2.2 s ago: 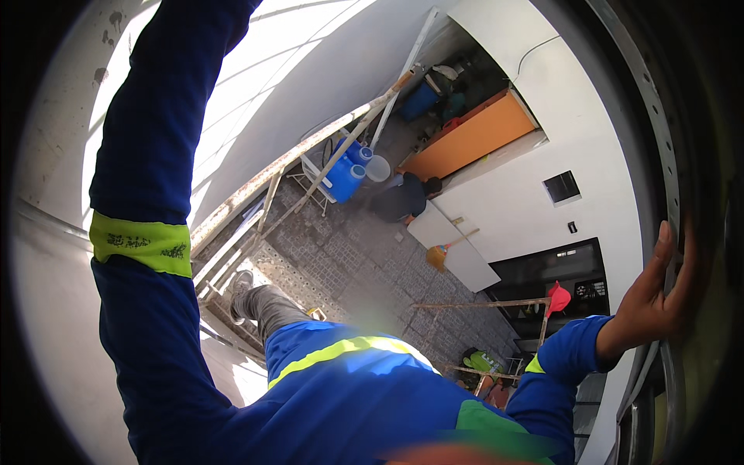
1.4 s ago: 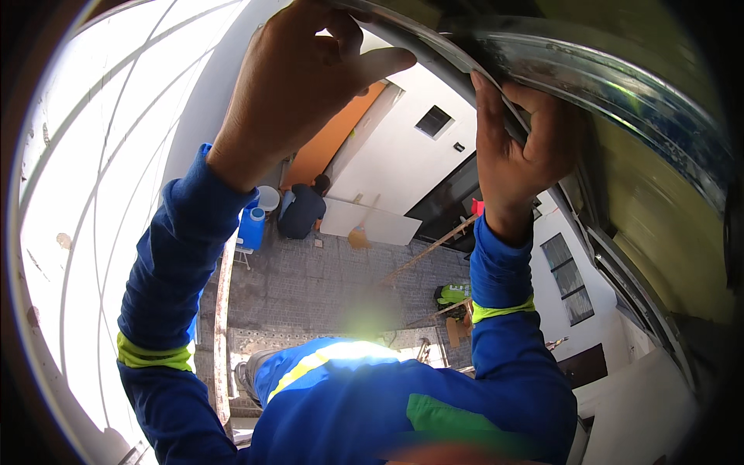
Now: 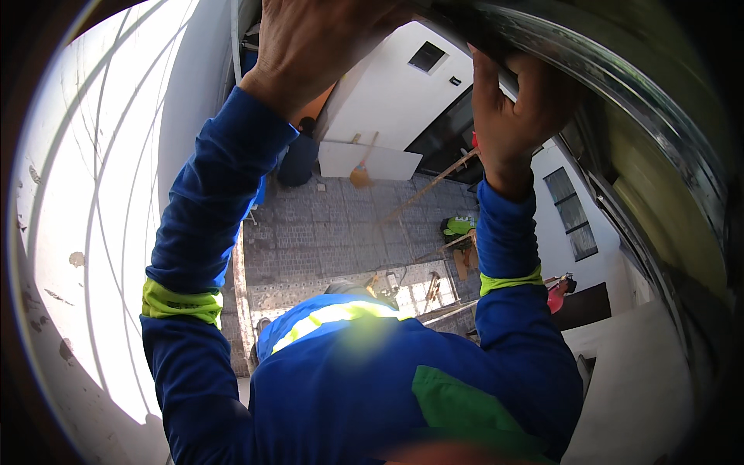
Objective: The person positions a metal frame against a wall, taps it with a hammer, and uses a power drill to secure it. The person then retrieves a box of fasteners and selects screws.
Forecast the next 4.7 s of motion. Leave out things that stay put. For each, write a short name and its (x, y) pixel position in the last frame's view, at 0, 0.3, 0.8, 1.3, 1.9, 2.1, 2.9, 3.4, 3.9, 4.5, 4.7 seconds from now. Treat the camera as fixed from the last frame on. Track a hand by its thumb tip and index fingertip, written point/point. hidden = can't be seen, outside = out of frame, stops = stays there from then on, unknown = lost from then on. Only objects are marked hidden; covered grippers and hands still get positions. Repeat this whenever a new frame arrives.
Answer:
long perforated metal channel: (465, 26) (410, 35) (419, 50) (426, 36) (419, 2) (422, 2) (420, 17) (413, 4) outside hidden hidden
left hand: (397, 15)/outside (370, 35)/(369, 17) (375, 33)/(379, 17) (395, 28)/(391, 10) (419, 23)/outside (426, 24)/outside (417, 49)/(410, 11) (313, 9)/outside outside unknown
right hand: (466, 46)/(495, 40) (469, 56)/(480, 64) (473, 67)/(479, 70) (463, 63)/(476, 66) (398, 232)/(500, 236) (400, 213)/(483, 227) (486, 84)/(513, 71) (488, 70)/(503, 62) (494, 74)/(508, 56) unknown

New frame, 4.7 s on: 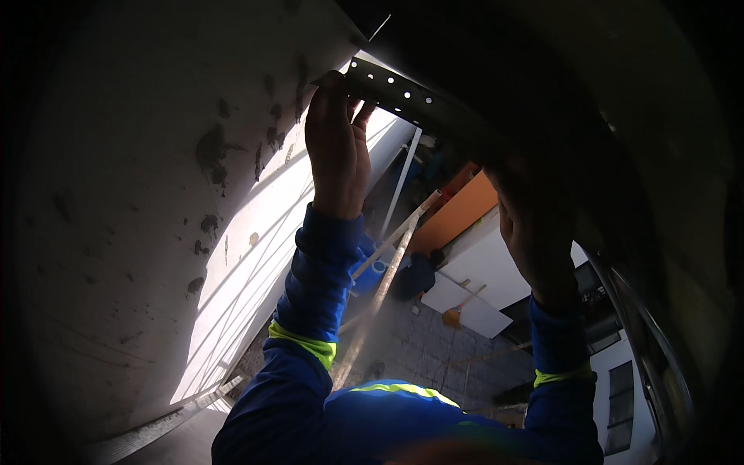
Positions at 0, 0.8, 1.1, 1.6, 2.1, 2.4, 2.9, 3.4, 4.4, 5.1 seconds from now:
long perforated metal channel: (494, 145) (513, 145) (519, 134) (516, 129) (517, 128) (510, 135) (515, 122) (510, 114) (525, 128) (578, 217)
left hand: (333, 83)/(347, 75) (362, 63)/(373, 50) (363, 55)/(373, 44) (377, 51)/(383, 49) (368, 52)/(369, 42) (368, 59)/(365, 43) (454, 102)/(436, 72) (466, 111)/(478, 93) (403, 74)/(371, 37) (408, 97)/(393, 59)
right hand: (494, 185)/(487, 151) (507, 188)/(498, 154) (516, 176)/(507, 142) (523, 158)/(518, 141) (522, 165)/(513, 131) (522, 173)/(506, 136) (518, 159)/(514, 131) (515, 151)/(510, 132) (520, 152)/(522, 149) (499, 195)/(503, 172)

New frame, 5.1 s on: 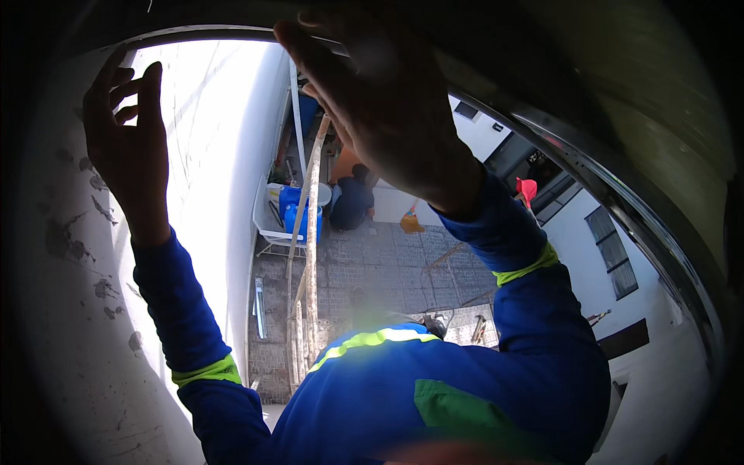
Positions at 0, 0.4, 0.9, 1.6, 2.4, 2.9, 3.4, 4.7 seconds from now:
long perforated metal channel: (442, 72) (513, 122) (515, 118) (553, 151) (573, 175) hidden hidden hidden
left hand: (170, 65)/(141, 45) (437, 81)/(446, 78) (438, 76)/(445, 75) (376, 58)/(406, 26) (459, 81)/(467, 69) (359, 217)/(365, 190) (301, 292)/(289, 288) (397, 278)/(392, 273)
right hand: (324, 95)/(304, 68) (517, 138)/(533, 127) (518, 126)/(526, 121) (580, 164)/(599, 143) (601, 141)/(597, 136) unknown

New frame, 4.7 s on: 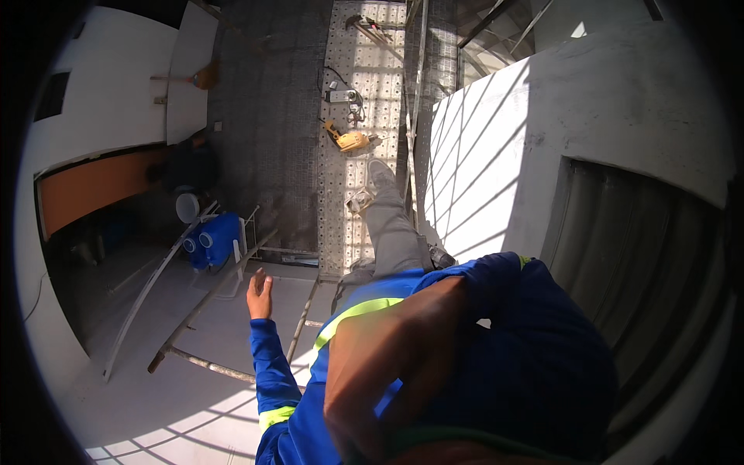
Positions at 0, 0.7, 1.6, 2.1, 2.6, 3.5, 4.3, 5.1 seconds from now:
claw hammer with wooden handle: (370, 33) (370, 33) (370, 33) (366, 29) (368, 40) outside hidden hidden
left hand: (270, 279)/(263, 271) (298, 238)/(285, 238) (382, 117)/(391, 106) (441, 59)/(444, 49) (440, 49)/(441, 43) outside unknown
right hand: (397, 436)/(375, 446) outside/(536, 30) (373, 63)/(372, 61) (375, 44)/(380, 44) (373, 55)/(383, 48) (357, 6)/(366, 13) unknown

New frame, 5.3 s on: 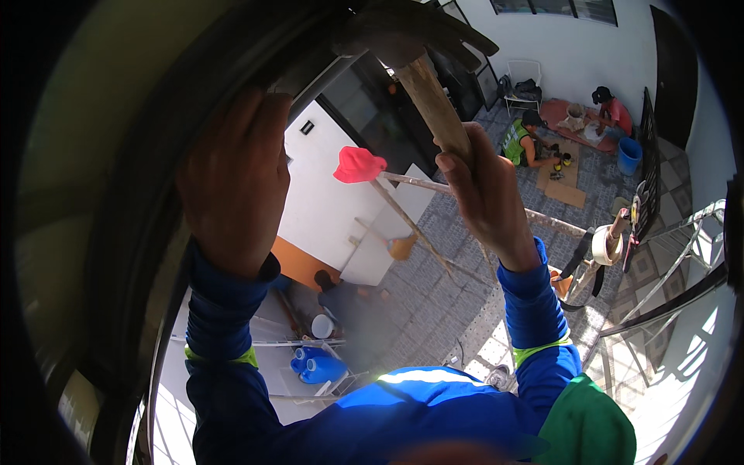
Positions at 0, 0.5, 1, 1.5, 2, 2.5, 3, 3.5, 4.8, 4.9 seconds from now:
long perforated metal channel: (285, 79) (291, 77) (291, 81) (288, 80) (301, 74) (161, 303) (145, 334) (149, 348) (150, 342) (151, 339)
claw hammer with wooden handle: (425, 91) (423, 96) (404, 143) (386, 152) (427, 134) (423, 199) (290, 264) (253, 297) (223, 292) (229, 293)
left hand: (271, 124)/(281, 103) (266, 127)/(278, 105) (259, 128)/(273, 108) (268, 120)/(278, 99) (261, 127)/(279, 96) (199, 389)/(178, 399) (146, 389)/(139, 390) (147, 393)/(146, 402) (147, 392)/(146, 399) (148, 391)/(143, 395)
right hand: (440, 159)/(441, 139) (439, 163)/(437, 144) (399, 199)/(371, 202) (392, 205)/(362, 211) (419, 193)/(404, 191) (392, 266)/(376, 245) (294, 349)/(280, 320) (261, 361)/(236, 357) (224, 352)/(181, 343) (229, 353)/(186, 339)

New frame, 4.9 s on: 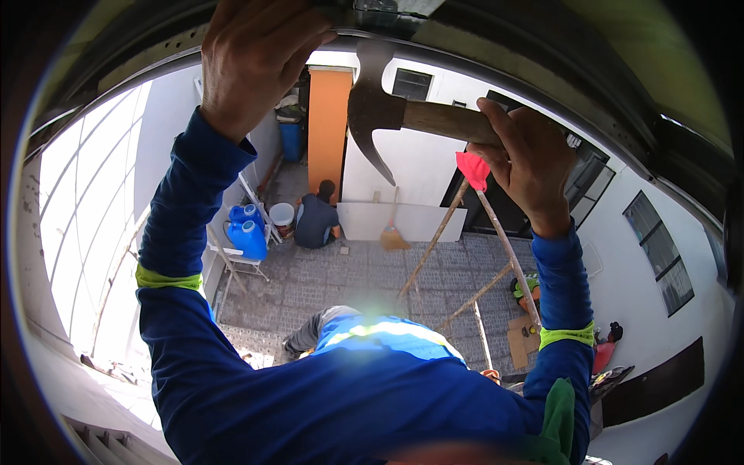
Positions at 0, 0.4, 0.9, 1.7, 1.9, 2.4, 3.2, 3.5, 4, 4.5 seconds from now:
long perforated metal channel: (378, 34) (383, 36) (375, 36) (400, 44) (418, 44) (471, 70) stops
claw hammer with wooden handle: (425, 116) (465, 131) (494, 146) (487, 144) (488, 179) (476, 191) (498, 193) (529, 188) (539, 191) (452, 251)
left hand: (328, 33)/(326, 23) (328, 37)/(327, 27) (328, 40)/(326, 30) (327, 39)/(323, 26) (340, 43)/(327, 19) (352, 42)/outside (315, 35)/outside (307, 35)/outside (275, 35)/(242, 6) (271, 39)/(226, 13)
right hand: (471, 151)/(485, 101) (484, 192)/(472, 176) (489, 193)/(475, 172) (501, 205)/(472, 171) (500, 230)/(471, 196) (485, 225)/(468, 203) (495, 211)/(495, 192) (521, 220)/(509, 186) (533, 216)/(523, 195) (458, 280)/(439, 271)

